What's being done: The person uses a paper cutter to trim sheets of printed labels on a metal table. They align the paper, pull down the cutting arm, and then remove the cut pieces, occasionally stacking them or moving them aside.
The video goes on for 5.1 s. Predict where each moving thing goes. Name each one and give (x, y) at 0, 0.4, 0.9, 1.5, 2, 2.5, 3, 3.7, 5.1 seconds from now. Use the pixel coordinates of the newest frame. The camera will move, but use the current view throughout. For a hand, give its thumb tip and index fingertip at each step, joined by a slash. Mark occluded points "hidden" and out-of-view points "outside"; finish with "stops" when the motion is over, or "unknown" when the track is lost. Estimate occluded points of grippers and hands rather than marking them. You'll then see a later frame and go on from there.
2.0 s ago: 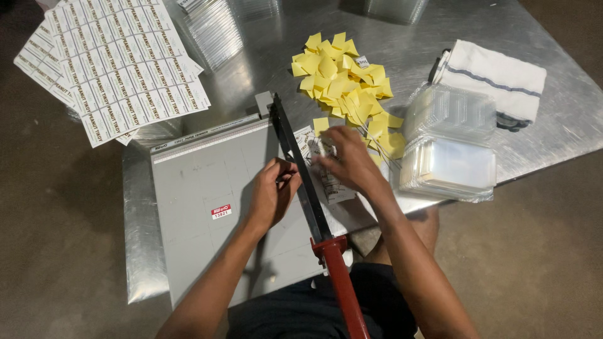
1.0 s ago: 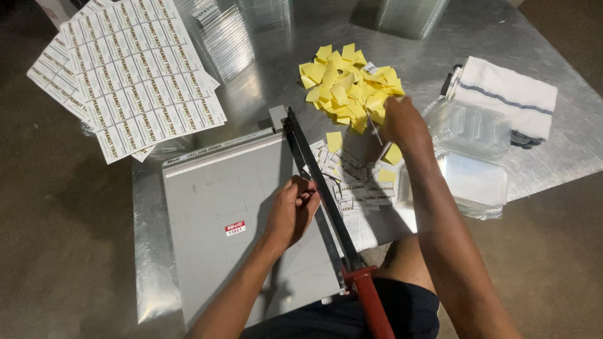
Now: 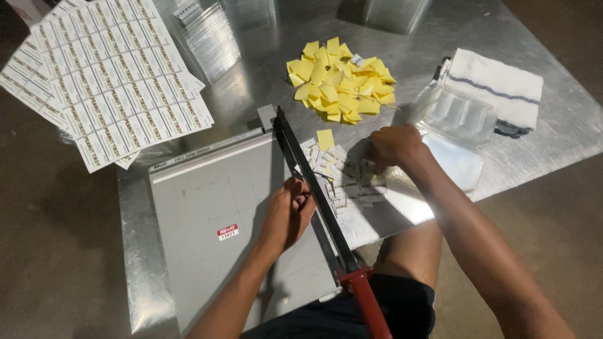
stack of printed label sheets: (119, 83) (119, 83) (119, 83) (119, 83) (119, 83) (119, 83) (119, 83) (198, 197) (240, 277)
left hand: (315, 197)/(312, 196) (316, 195)/(314, 196) (317, 197)/(314, 197) (312, 198)/(306, 179) (331, 202)/(318, 180) (304, 223)/(293, 195) (132, 174)/(113, 177) (181, 238)/(165, 206) (203, 326)/(186, 278)
right hand: (378, 168)/(380, 151) (337, 137)/(338, 125) (336, 127)/(337, 117) (366, 167)/(368, 153) (359, 202)/(358, 176) (316, 168)/(310, 149) (346, 181)/(343, 162) (334, 287)/(330, 267) (304, 268)/(309, 243)

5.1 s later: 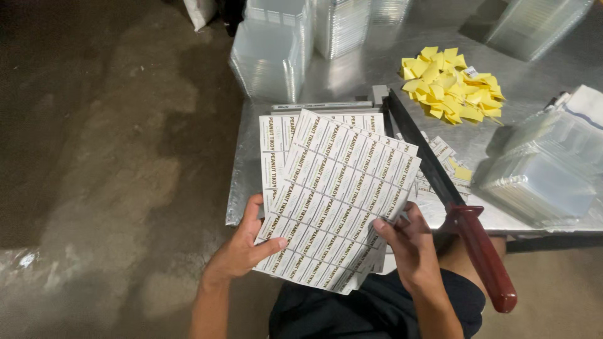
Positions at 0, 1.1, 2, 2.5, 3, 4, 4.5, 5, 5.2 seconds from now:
stack of printed label sheets: (337, 200) (341, 161) (341, 152) (352, 149) (361, 153) (358, 152) (362, 159) (361, 153) (348, 150)
left hand: (283, 239)/(277, 200) (293, 165)/(279, 151) (285, 154)/(281, 151) (295, 165)/(291, 152) (301, 168)/(300, 153) (304, 168)/(298, 162) (303, 170)/(297, 164) (302, 161)/(300, 157) (297, 150)/(297, 149)
right hand: (379, 222)/(384, 206) (383, 177)/(405, 167) (385, 172)/(393, 158) (394, 182)/(407, 165) (393, 182)/(404, 164) (396, 183)/(403, 163) (400, 181)/(400, 167) (402, 176)/(400, 163) (392, 167)/(386, 162)

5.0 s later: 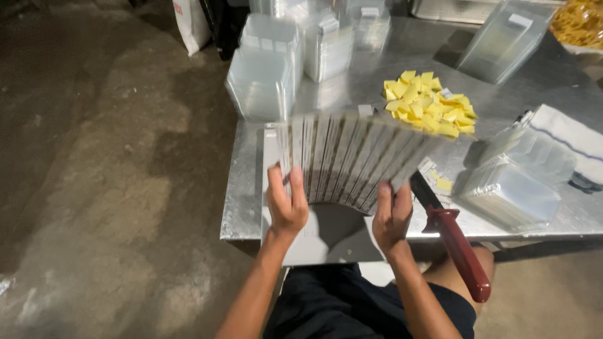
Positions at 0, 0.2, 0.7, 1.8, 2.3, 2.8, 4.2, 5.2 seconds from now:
stack of printed label sheets: (349, 160) (337, 159) (321, 179) (348, 192) (339, 199) (334, 196) (324, 178) (324, 176)
left hand: (295, 169)/(293, 167) (290, 160)/(290, 160) (287, 172)/(284, 174) (363, 206)/(351, 180) (358, 213)/(340, 181) (357, 207)/(344, 181) (349, 179)/(347, 161) (347, 179)/(346, 161)
right hand: (387, 183)/(384, 171) (377, 175)/(372, 171) (367, 209)/(368, 203) (389, 220)/(393, 213) (387, 191)/(388, 179) (399, 186)/(401, 179) (381, 159)/(382, 161) (385, 178)/(385, 177)

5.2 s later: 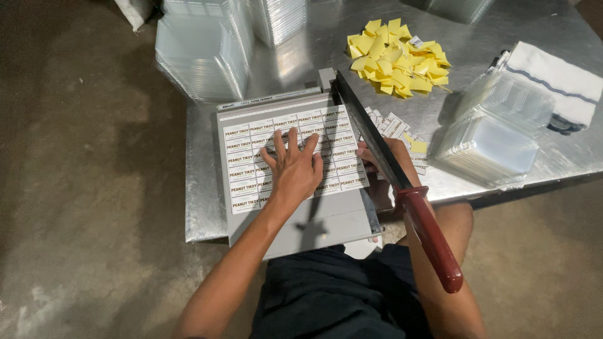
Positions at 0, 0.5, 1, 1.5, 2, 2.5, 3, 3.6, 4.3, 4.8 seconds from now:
paper cutter arm with red handle: (398, 177) (398, 177) (398, 177) (398, 177) (391, 189) (384, 189) (377, 193) (395, 178) stops
left hand: (317, 157)/(314, 137) (317, 158)/(315, 137) (320, 159)/(317, 136) (322, 157)/(324, 134) (341, 162)/(327, 134) stops
right hand: (359, 150)/(360, 148) (358, 150)/(361, 147) (358, 150)/(361, 148) (462, 205)/(432, 187) (419, 245)/(415, 215) (407, 243)/(413, 236) (402, 251)/(399, 244) (373, 177)/(376, 170) (373, 161)/(378, 158) (414, 104)/(406, 105)

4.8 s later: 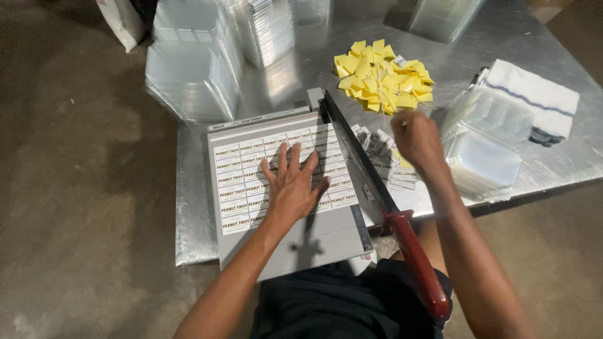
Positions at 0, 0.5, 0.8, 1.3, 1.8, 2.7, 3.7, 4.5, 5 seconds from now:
stack of printed label sheets: (283, 177) (289, 180) (292, 177) (294, 177) (296, 189) (292, 182) (284, 193) (282, 175) (283, 170)
left hand: (332, 178)/(315, 153) (333, 178)/(317, 157) (335, 180)/(320, 158) (337, 181)/(323, 159) (341, 206)/(335, 175) (317, 168)/(312, 150) (315, 207)/(319, 166) (328, 194)/(326, 167) (329, 192)/(327, 167)
right hand: (399, 122)/(392, 123) (353, 169)/(357, 174) (355, 169)/(358, 169) (354, 173)/(357, 171) (361, 158)/(359, 142) (353, 211)/(357, 213) (367, 189)/(374, 193) (358, 189)/(360, 194) (358, 190)/(358, 200)

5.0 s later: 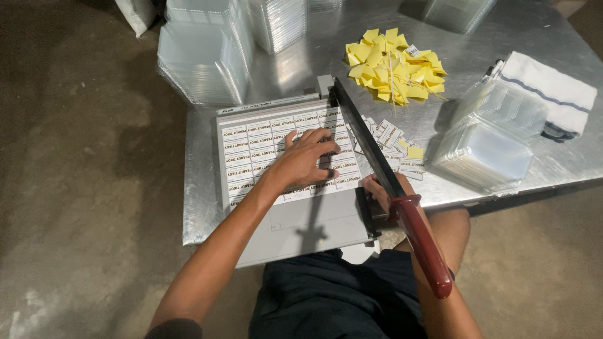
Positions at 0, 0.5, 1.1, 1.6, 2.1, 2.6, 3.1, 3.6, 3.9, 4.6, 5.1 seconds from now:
paper cutter arm with red handle: (391, 184) (391, 184) (391, 184) (384, 194) (382, 200) (380, 200) (380, 202) (380, 199) stops
left hand: (336, 181)/(336, 155) (338, 180)/(337, 155) (340, 181)/(335, 145) (346, 179)/(340, 142) stops
right hand: (366, 180)/(366, 190) (365, 179)/(367, 190) (396, 190)/(390, 177) (411, 263)/(409, 228) (401, 257)/(411, 248) (403, 257)/(411, 249) (403, 257)/(411, 246) (403, 257)/(410, 245) (403, 255)/(410, 252) (400, 256)/(406, 244) (398, 258)/(397, 246)

